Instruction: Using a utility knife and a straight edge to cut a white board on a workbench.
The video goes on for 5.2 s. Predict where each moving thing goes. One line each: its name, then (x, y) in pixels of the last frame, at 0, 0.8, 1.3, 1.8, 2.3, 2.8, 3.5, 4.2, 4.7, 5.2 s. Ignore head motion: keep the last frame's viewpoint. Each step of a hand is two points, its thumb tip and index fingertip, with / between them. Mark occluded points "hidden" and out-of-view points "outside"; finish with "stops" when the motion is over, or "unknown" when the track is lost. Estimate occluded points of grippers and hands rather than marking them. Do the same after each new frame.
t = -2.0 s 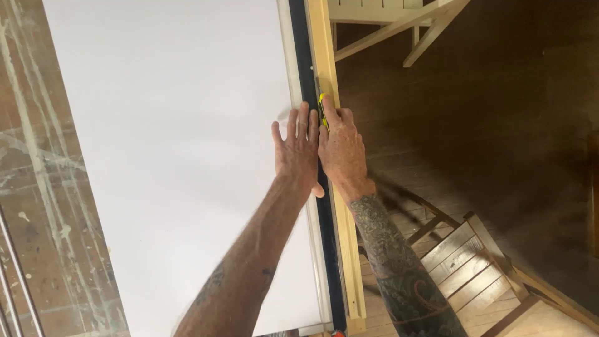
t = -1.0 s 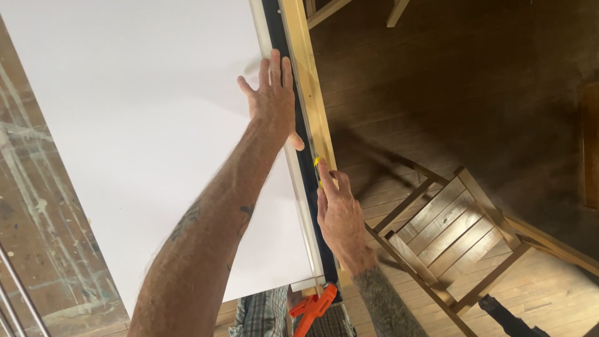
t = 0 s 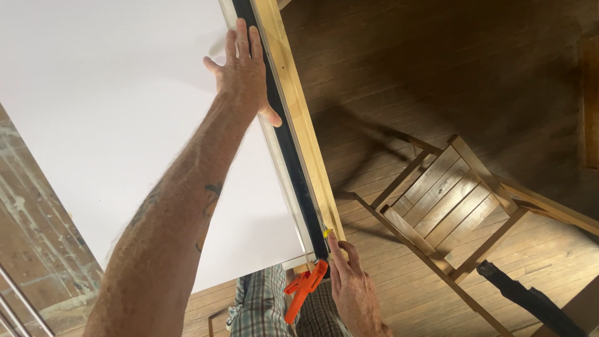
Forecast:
yellow and black utility knife: (328, 242) (354, 267) outside outside outside outside outside outside (273, 49) (295, 121)
left hand: (280, 128)/(252, 29) (283, 128)/(256, 28) (284, 132)/(265, 40) (273, 99)/(269, 40) (276, 100)/(269, 38) (270, 107)/(269, 37) (285, 129)/(266, 38) (284, 131)/(262, 38) (278, 111)/(258, 29) (286, 128)/(259, 33)
right hand: (331, 264)/(330, 233) (358, 286)/(358, 260) outside outside outside outside outside (261, 15)/outside (280, 81)/(270, 43) (298, 150)/(291, 116)

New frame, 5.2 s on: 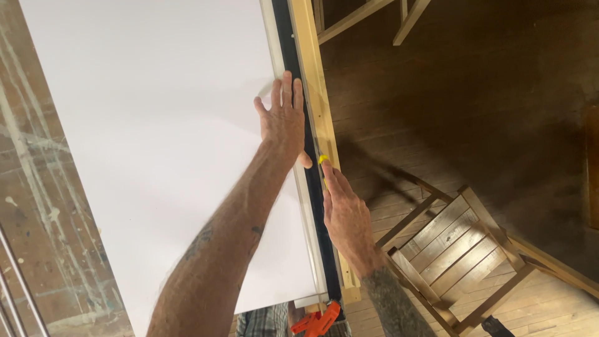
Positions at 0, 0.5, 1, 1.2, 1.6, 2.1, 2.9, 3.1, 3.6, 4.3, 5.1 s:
yellow and black utility knife: (324, 168) (335, 229) (343, 279) (346, 296) (351, 322) (329, 190) outside outside outside outside outside
left hand: (311, 170)/(298, 85) (308, 168)/(296, 81) (307, 169)/(296, 80) (307, 169)/(296, 80) (307, 169)/(296, 80) (311, 168)/(299, 80) (300, 154)/(303, 89) (300, 145)/(304, 90) (296, 154)/(304, 89) (312, 169)/(302, 87) (299, 147)/(303, 90)
right hand: (323, 194)/(321, 162) (335, 254)/(336, 224) (346, 306)/(346, 277) (347, 326)/(350, 295) outside/(356, 321) unknown

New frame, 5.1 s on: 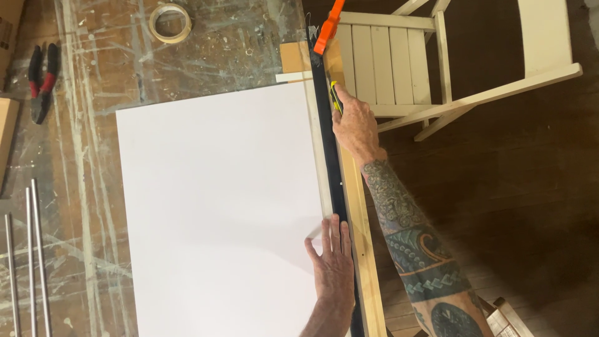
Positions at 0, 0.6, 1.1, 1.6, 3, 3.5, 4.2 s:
yellow and black utility knife: (335, 95) (340, 127) (350, 196) (360, 269) outside outside outside
left hand: (336, 275)/(344, 225) (340, 289)/(344, 225) (346, 307)/(342, 226) (348, 304)/(341, 226) (343, 302)/(342, 223) outside outside
right hand: (335, 112)/(337, 83) (339, 144)/(342, 116) (351, 216)/(348, 187) (361, 295)/(357, 261) outside outside outside

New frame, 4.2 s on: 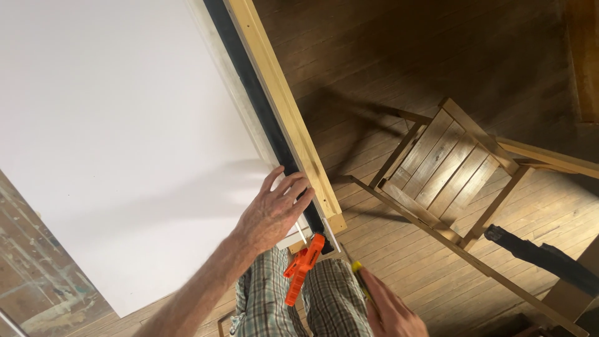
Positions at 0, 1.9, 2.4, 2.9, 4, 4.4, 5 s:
yellow and black utility knife: (362, 279) hidden hidden (337, 200) outside outside outside
large white board: (105, 80) (105, 80) (105, 80) (105, 80) (102, 73) (99, 69) (92, 55)
thin white strip: (279, 110) (193, 186) outside outside stops
left hand: (296, 207)/(308, 191) (171, 203)/(159, 182) outside (40, 221)/(19, 211) (21, 146)/(6, 153) (27, 144)/(9, 148) (27, 151)/(13, 158)

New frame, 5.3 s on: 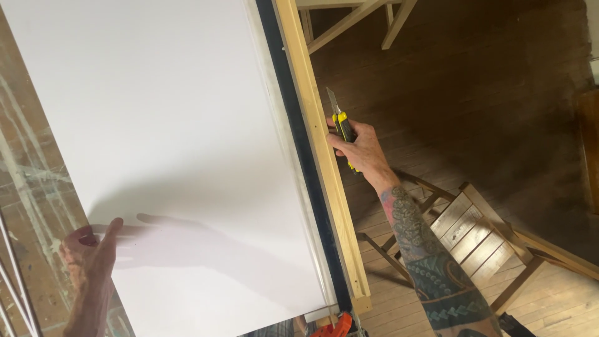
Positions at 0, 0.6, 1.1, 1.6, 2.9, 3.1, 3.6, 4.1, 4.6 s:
yellow and black utility knife: (343, 127) (340, 117) (331, 99) (320, 48) (336, 85) (333, 85) (337, 102) (338, 117) (339, 117)
left hand: (120, 221)/(95, 230) (112, 209)/(83, 212) (99, 170)/(73, 173) (75, 116)/(59, 121) (110, 189)/(79, 192) (116, 192)/(80, 195) (159, 197)/(113, 178) (309, 171)/(292, 97) (309, 169)/(290, 96)
right hand: (327, 136)/(325, 123) (322, 123)/(321, 108) (315, 107)/(313, 81) (304, 57)/(301, 37) (320, 93)/(316, 76) (318, 93)/(313, 76) (318, 109)/(318, 90) (315, 128)/(325, 106) (314, 126)/(324, 106)

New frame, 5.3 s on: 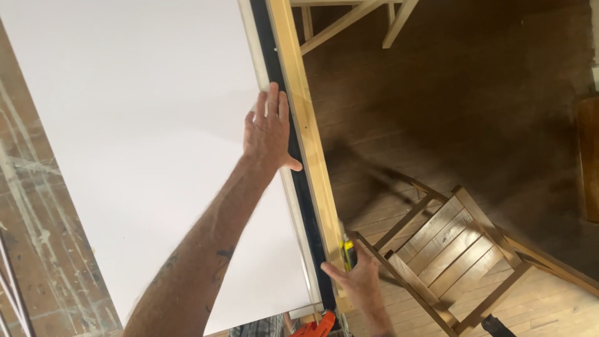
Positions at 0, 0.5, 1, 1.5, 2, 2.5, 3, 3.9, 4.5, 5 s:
yellow and black utility knife: (349, 253) (348, 257) (348, 258) (348, 257) (339, 206) (349, 115) (315, 96) (309, 95) stops
large white board: (164, 126) (164, 126) (164, 126) (164, 126) (164, 126) (164, 126) (164, 126) (175, 134) (170, 134) (175, 123)
left hand: (301, 172)/(282, 94) (299, 172)/(281, 94) (300, 173)/(281, 93) (302, 172)/(284, 95) (303, 173)/(285, 97) (302, 174)/(286, 99) (304, 172)/(286, 97) (116, 179)/(74, 191) (104, 218)/(83, 224) (140, 256)/(98, 278)
right hand: (322, 265)/(343, 245) (320, 268)/(344, 248) (321, 269)/(344, 244) (326, 268)/(349, 240) (315, 220)/(339, 193) (316, 129)/(334, 118) (287, 117)/(317, 88) (288, 115)/(311, 79) stops

